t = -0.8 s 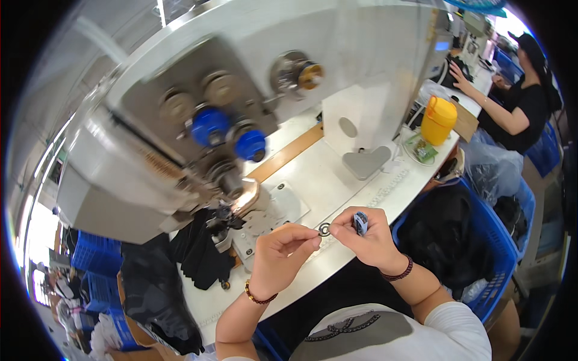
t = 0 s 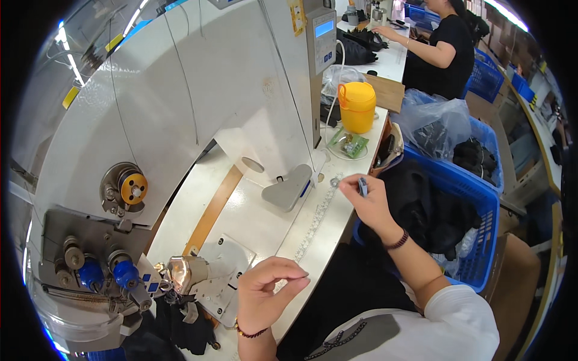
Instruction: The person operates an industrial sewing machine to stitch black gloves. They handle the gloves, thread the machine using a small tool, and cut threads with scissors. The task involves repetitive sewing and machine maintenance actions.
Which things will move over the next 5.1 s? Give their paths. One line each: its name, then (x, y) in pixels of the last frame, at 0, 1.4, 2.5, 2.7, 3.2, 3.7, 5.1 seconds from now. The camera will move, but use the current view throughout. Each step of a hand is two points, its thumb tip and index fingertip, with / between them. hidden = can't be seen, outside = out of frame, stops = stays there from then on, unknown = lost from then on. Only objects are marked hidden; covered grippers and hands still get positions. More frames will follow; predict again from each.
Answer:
blue thread snips: (363, 187) (282, 251) (287, 241) stops
clear pouch with cream edge: (396, 144) (396, 144) (396, 144) (396, 144) (396, 144) (396, 144) (407, 129)
left hand: (304, 284)/(303, 273) (260, 284)/(256, 281) (330, 281)/(313, 240) (332, 291)/(320, 259) (346, 274)/(334, 254) (344, 276)/(346, 252) (339, 279)/(340, 256)
right hand: (341, 187)/(343, 184) (284, 245)/(282, 239) (319, 214)/(287, 235) (315, 223)/(303, 221) (313, 235)/(308, 237) (403, 147)/(420, 137) (416, 120)/(418, 126)

